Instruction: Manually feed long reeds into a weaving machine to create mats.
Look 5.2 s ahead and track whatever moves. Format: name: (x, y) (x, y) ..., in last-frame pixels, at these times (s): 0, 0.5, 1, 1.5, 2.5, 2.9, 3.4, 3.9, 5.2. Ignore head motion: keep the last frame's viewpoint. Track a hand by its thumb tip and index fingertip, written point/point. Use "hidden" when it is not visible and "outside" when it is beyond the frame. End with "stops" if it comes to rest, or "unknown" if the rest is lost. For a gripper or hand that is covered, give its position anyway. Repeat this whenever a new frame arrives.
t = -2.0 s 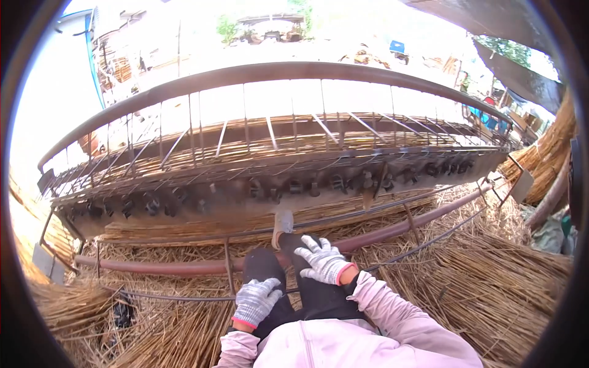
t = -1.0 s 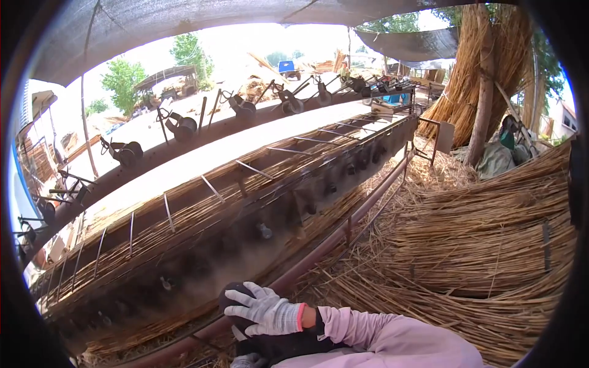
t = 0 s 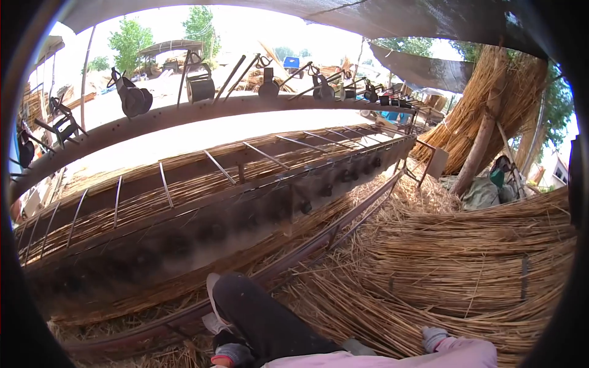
small bunch of long reeds: hidden (436, 303) (426, 258) (484, 245) (485, 163) (437, 230) (315, 311) (294, 322) (321, 313)
left hand: (249, 359)/(246, 353) (242, 365)/(254, 362) (225, 354)/(230, 353) (331, 306)/(327, 258) (341, 244)/(331, 224) (207, 328)/(202, 328) (145, 354)/(140, 356) (207, 367)/(200, 364) outside
right hand: (420, 342)/(425, 331) (409, 300)/(411, 299) (375, 261)/(374, 257) (439, 283)/(439, 275) (503, 131)/(510, 120) (465, 194)/(465, 188) (332, 297)/(334, 293) (322, 313)/(308, 302) (360, 282)/(362, 278)

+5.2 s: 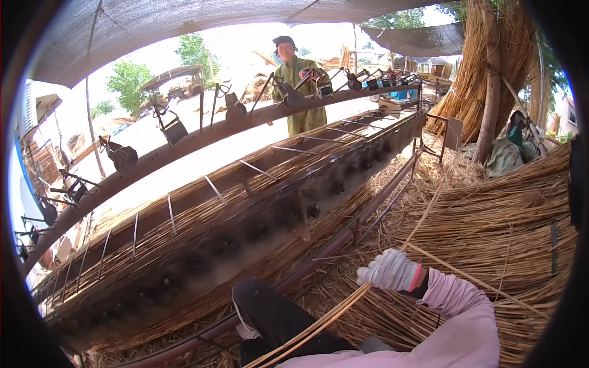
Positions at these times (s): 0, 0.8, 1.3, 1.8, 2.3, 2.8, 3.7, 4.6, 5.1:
small bunch of long reeds: (333, 315) (326, 327) (295, 348) outside (129, 292) (139, 288) (145, 269) (274, 350) (210, 188)
right hand: (365, 281)/(368, 277) (368, 296)/(366, 290) (363, 300)/(365, 292) (329, 272)/(334, 271) (189, 285)/(197, 276) (246, 249)/(245, 242) (214, 246)/(191, 235) (400, 247)/(421, 226) (293, 158)/(289, 125)

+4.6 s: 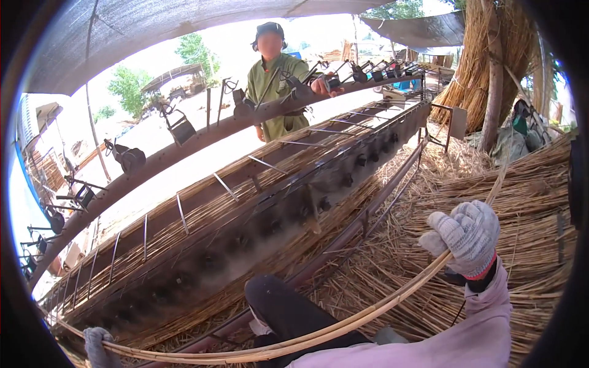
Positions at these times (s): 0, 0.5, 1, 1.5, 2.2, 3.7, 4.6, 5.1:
small bunch of long reeds: (294, 346) (220, 185) hidden hidden hidden hidden hidden hidden
left hand: (108, 339)/(105, 331) (120, 257)/(111, 234) (234, 283)/(230, 263) (303, 300)/(298, 295) (325, 266)/(324, 263) (323, 291)/(318, 284) (292, 299)/(285, 286) outside
right hand: (415, 237)/(436, 215) (303, 152)/(297, 118) (257, 241)/(253, 228) (260, 309)/(244, 292) (297, 311)/(292, 308) (272, 299)/(276, 290) (287, 160)/(287, 133) (258, 288)/(247, 277)

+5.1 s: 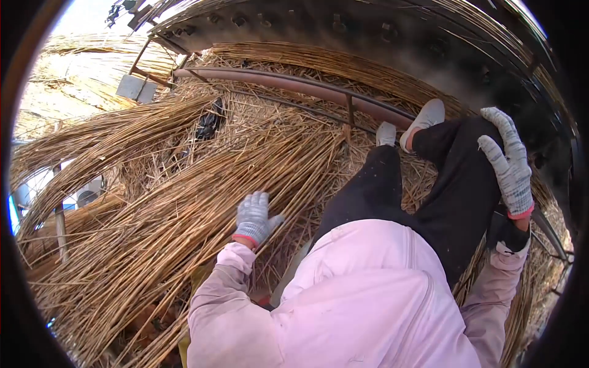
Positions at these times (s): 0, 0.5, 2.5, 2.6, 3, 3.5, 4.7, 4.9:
small bunch of long reeds: hidden (202, 271) (202, 214) (203, 214) (218, 208) (210, 217) (118, 106) (104, 176)
left hand: (281, 217)/(265, 194) (236, 256)/(228, 255) (230, 195)/(229, 193) (231, 194)/(229, 193) (245, 190)/(243, 188) (235, 202)/(234, 199) (92, 298)/(48, 145) (55, 230)/(50, 164)
right hand: (487, 141)/(489, 117) (486, 134)/(486, 111) (459, 152)/(466, 131) (454, 155)/(461, 135) (454, 151)/(461, 129) (424, 161)/(428, 126) (351, 102)/(393, 88) (429, 173)/(452, 165)

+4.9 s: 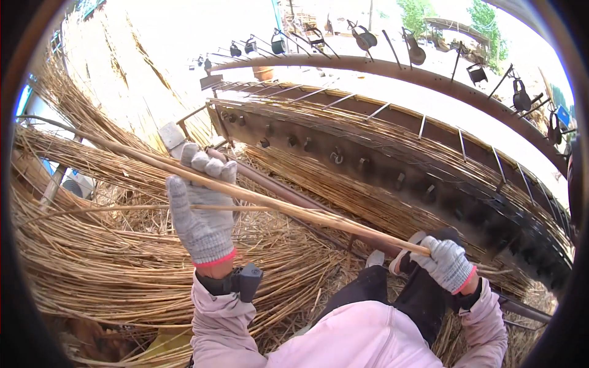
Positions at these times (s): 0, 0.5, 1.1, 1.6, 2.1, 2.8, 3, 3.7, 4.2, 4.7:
small bunch of long reeds: (248, 196) (323, 182) (352, 206) (362, 230) (445, 318) (522, 236) (514, 232) (527, 237) (527, 232) (449, 195)
left hand: (163, 188)/(193, 145) (243, 105)/(247, 112) (193, 137)/(202, 143) (324, 209)/(345, 204) (249, 158)/(270, 154) (443, 204)/(454, 207) (468, 216)/(472, 213) (479, 226)/(482, 220) (477, 209)/(479, 200) (470, 186)/(479, 190)
right hand: (415, 258)/(429, 252) (476, 313)/(478, 314) (502, 328)/(498, 330) (482, 324)/(489, 322) (467, 332)/(471, 333) (549, 242)/(553, 241) (531, 235)/(535, 233) (548, 237)/(552, 238) (547, 235)/(552, 234) (489, 212)/(493, 198)

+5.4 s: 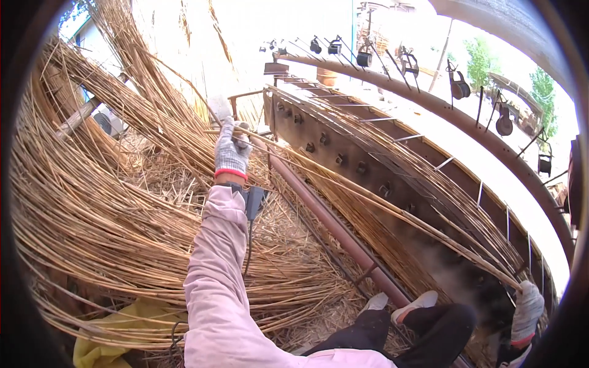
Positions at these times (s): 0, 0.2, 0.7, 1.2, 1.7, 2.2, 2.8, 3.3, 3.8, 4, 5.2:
small bunch of long reeds: (377, 201) (371, 177) (442, 180) (460, 185) (453, 176) (409, 172) (396, 180) (426, 150) (428, 165) hidden hidden
short broken reed piece: hidden hidden (143, 216) (257, 185) hidden hidden hidden hidden hidden hidden hidden
left hand: (223, 121)/(230, 122) (163, 136)/(165, 137) (146, 208)/(151, 205) (262, 184)/(271, 196) (335, 199)/(332, 189) (303, 141)/(282, 128) (259, 114)/(261, 104) (346, 106)/(344, 88) (366, 142)/(373, 124) (302, 190)/(308, 173) (225, 267)/(223, 263)
right hand: (524, 294)/(524, 293) (540, 279)/(542, 274) (516, 230)/(520, 215) (510, 222)/(520, 209) (498, 219)/(506, 206) (516, 246)/(519, 242) (516, 266)/(521, 259) (516, 244)/(521, 231) (476, 278)/(481, 262) (453, 307)/(458, 295) (454, 326)/(459, 313)

